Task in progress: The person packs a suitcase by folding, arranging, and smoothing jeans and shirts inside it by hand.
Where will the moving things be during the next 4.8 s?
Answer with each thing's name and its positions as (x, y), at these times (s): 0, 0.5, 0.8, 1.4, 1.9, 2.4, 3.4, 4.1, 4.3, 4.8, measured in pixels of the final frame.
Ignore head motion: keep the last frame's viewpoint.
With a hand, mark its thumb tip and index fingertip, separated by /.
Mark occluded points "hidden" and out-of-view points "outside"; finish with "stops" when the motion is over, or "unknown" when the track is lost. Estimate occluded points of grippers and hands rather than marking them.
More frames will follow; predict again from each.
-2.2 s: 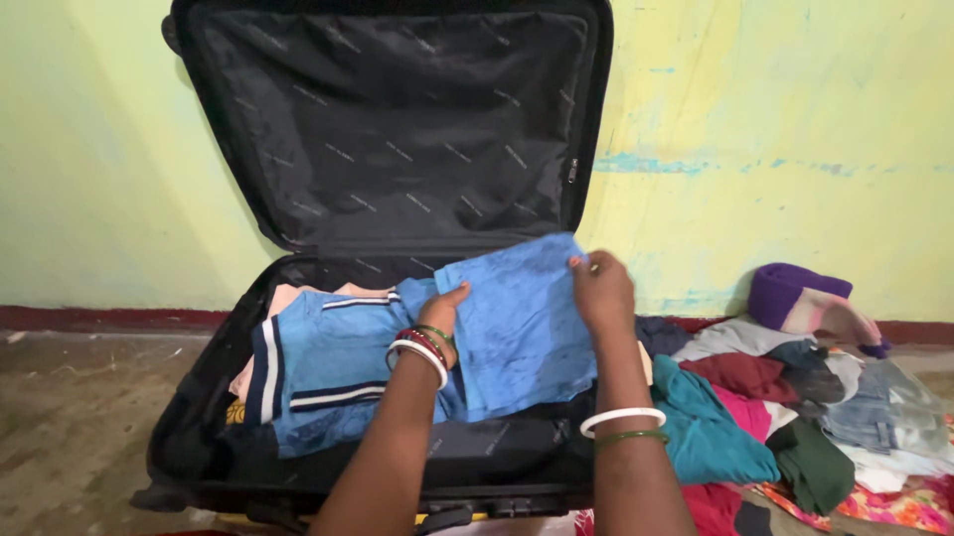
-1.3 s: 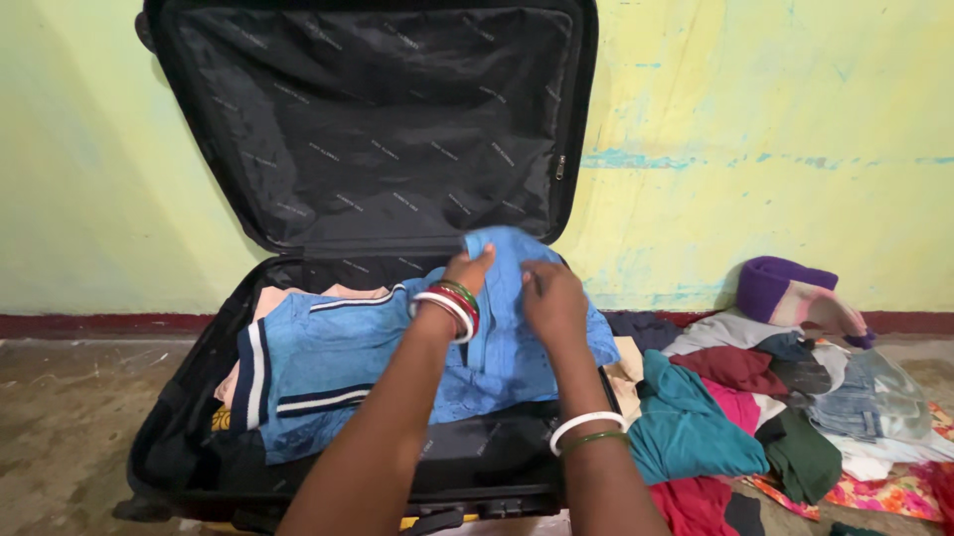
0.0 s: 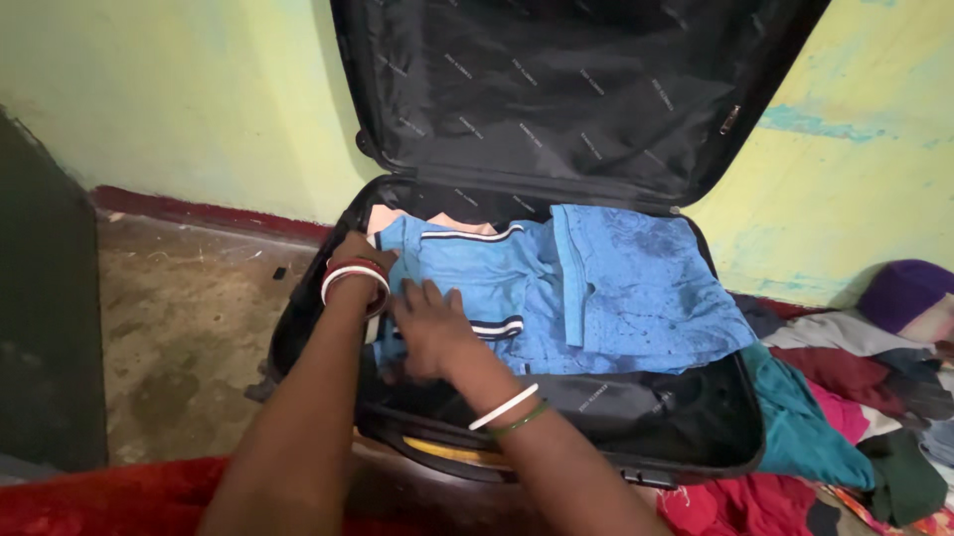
light blue polo shirt with striped collar: (537, 295) (534, 296) (532, 296) (532, 295) (530, 290) (497, 305) (498, 297) stops
left hand: (399, 255)/(369, 254) (397, 234)/(382, 222) (377, 205)/(355, 198) (371, 231)/(363, 219) (450, 218)/(456, 214) (544, 251)/(530, 245) (563, 222)/(533, 213) (562, 215)/(539, 197) (581, 206)/(568, 193) (517, 242)/(501, 224)
right hand: (387, 380)/(392, 296) (401, 342)/(389, 303) (367, 304)/(370, 284) (373, 326)/(372, 294) (453, 245)/(453, 221) (588, 246)/(574, 225) (570, 304)/(547, 282) (594, 298)/(572, 285) (624, 284)/(605, 270) (570, 320)/(551, 307)

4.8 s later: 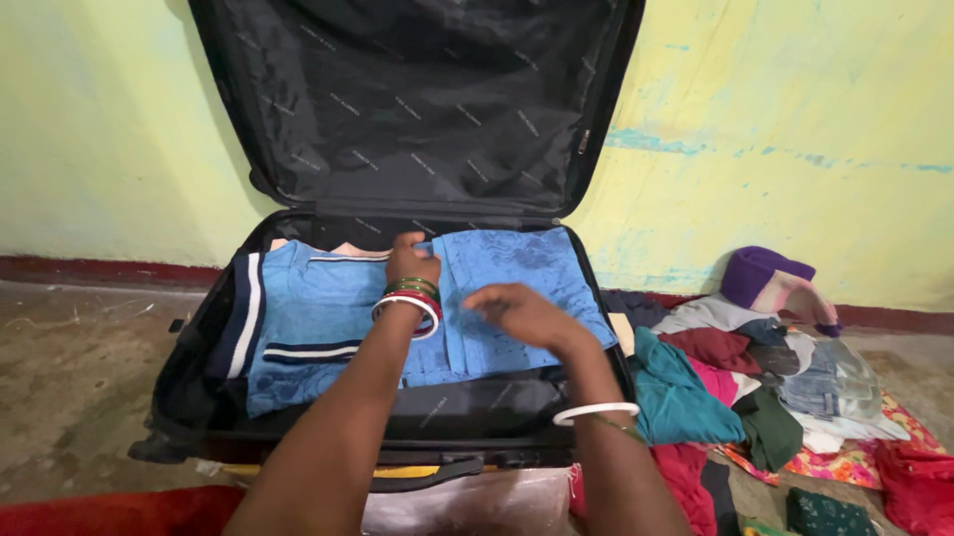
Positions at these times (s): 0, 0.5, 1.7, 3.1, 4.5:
light blue polo shirt with striped collar: (417, 313) (418, 310) (390, 303) (349, 315) (354, 329)
left hand: (436, 259)/(419, 244) (521, 279)/(508, 252) (482, 260)/(476, 234) (274, 264)/(285, 253) (416, 280)/(405, 260)
right hand: (483, 324)/(467, 314) (573, 296)/(575, 275) (527, 216)/(519, 219) (385, 262)/(376, 247) (439, 261)/(437, 257)

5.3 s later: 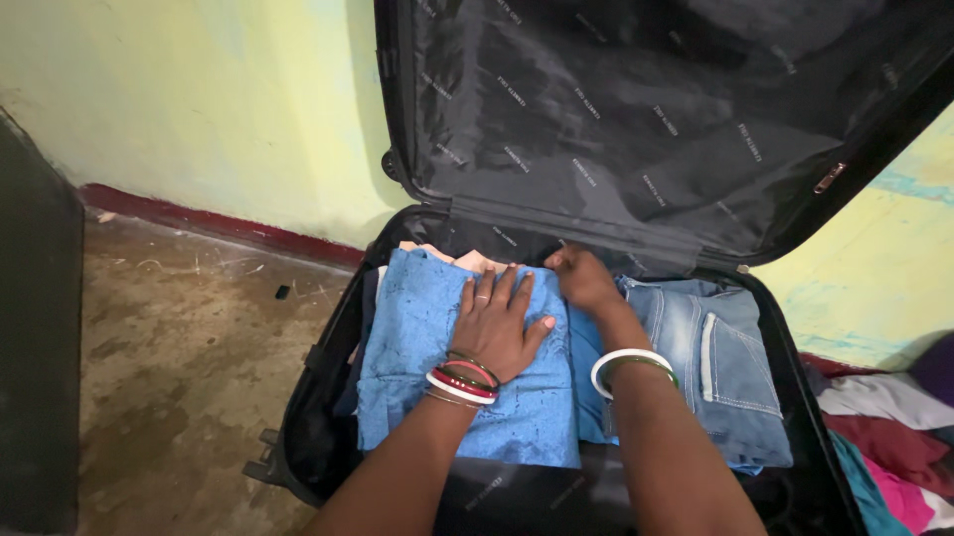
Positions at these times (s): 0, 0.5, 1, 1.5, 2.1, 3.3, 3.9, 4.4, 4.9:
light blue polo shirt with striped collar: (462, 357) (463, 359) (460, 356) (470, 348) (468, 354) (472, 346) (476, 318) (464, 307) (470, 298)
left hand: (549, 321)/(526, 274) (549, 321)/(523, 269) (549, 322)/(523, 269) (468, 290)/(467, 266) (426, 301)/(422, 264) (465, 319)/(455, 286) (468, 268)/(513, 263) (459, 234)/(520, 226) (459, 234)/(525, 233)
right hand: (554, 259)/(551, 262) (547, 260)/(550, 276) (543, 260)/(553, 267) (491, 306)/(496, 286) (496, 331)/(503, 295) (521, 328)/(536, 312) (483, 213)/(490, 180) (566, 244)/(571, 197) (610, 260)/(551, 263)

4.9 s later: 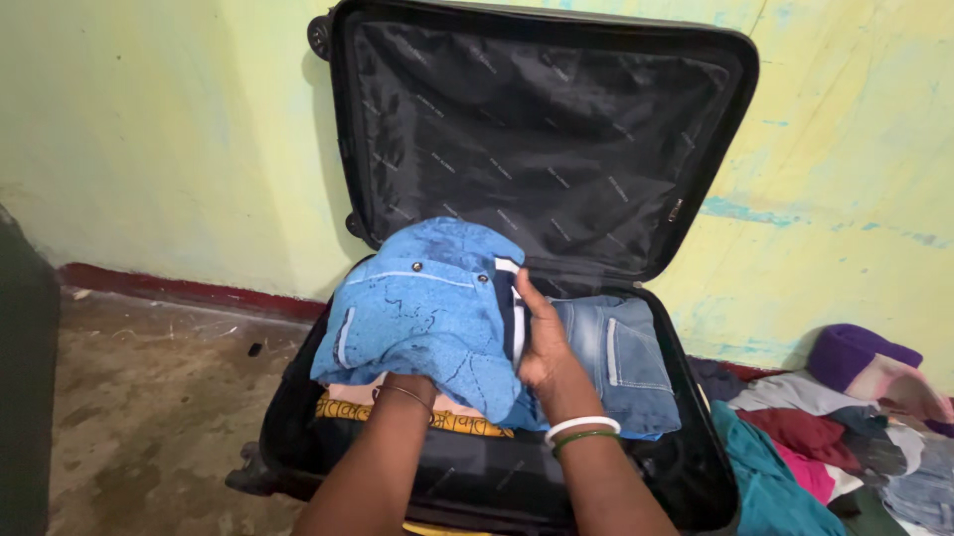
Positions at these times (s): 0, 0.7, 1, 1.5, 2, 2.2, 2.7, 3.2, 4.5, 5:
light blue polo shirt with striped collar: (425, 316) (432, 325) (440, 352) (438, 348) (439, 353) (437, 358) (438, 353) (438, 356) (430, 340) (432, 342)
left hand: (412, 267)/(463, 262) (345, 263)/(389, 263) (388, 319)/(365, 291) (387, 314)/(390, 296) (439, 317)/(413, 293) (439, 316)/(410, 293) (424, 310)/(399, 292) (413, 319)/(399, 303) (381, 334)/(390, 329) (373, 344)/(390, 331)
right hand: (525, 276)/(486, 284) (501, 303)/(503, 287) (497, 311)/(498, 311) (491, 333)/(520, 287) (464, 326)/(490, 299) (465, 325)/(493, 300) (469, 325)/(495, 299) (459, 328)/(477, 304) (423, 397)/(423, 381) (420, 406)/(420, 394)

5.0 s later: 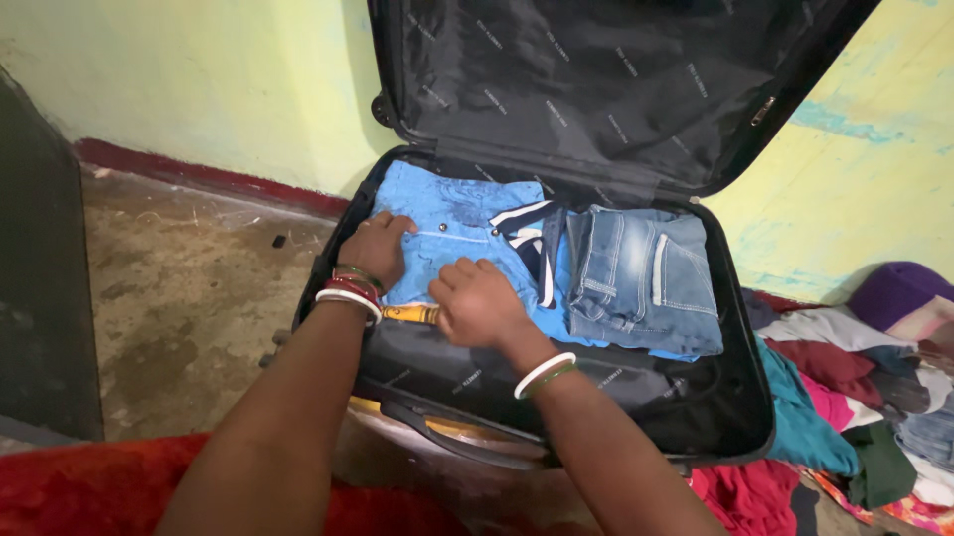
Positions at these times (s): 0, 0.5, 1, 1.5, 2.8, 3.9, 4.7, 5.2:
light blue polo shirt with striped collar: (455, 246) (454, 254) (453, 245) (449, 245) (400, 249) stops
left hand: (393, 242)/(411, 230) (408, 236)/(419, 226) (451, 250)/(447, 212) (451, 253)/(456, 215) (579, 189)/(570, 170) (751, 257)/(751, 261) (885, 374)/(857, 354) (835, 413)/(816, 383)
right hand: (443, 309)/(443, 297) (468, 305)/(472, 293) (484, 271)/(486, 271) (460, 295)/(447, 249) (591, 225)/(590, 201) (702, 274)/(704, 264) (839, 362)/(831, 364) (790, 428)/(810, 427)

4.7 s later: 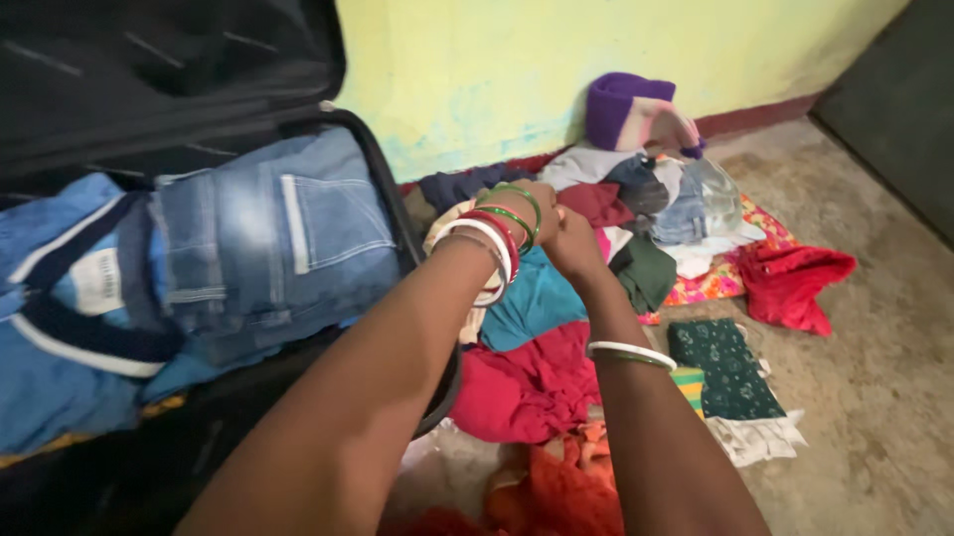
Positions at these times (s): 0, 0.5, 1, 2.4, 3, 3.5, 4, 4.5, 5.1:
teal garment: (534, 298) (544, 272) (534, 297) (329, 229) (314, 237) (139, 79) (216, 220) (129, 261) (95, 263)
left hand: (557, 218)/(540, 207) (550, 269)/(536, 245) (523, 251)/(538, 202) (174, 89)/(169, 86) (289, 204)/(270, 182) outside outside/(34, 169) (152, 155)/(170, 95) (86, 102)/(106, 84)
right hand: (535, 220)/(536, 223) (551, 289)/(571, 277) (533, 226)/(531, 227) (114, 256)/(86, 211) (334, 220)/(342, 192) (332, 197)/(402, 121) (264, 256)/(293, 221) (125, 102)/(109, 88) (126, 193)/(143, 58)

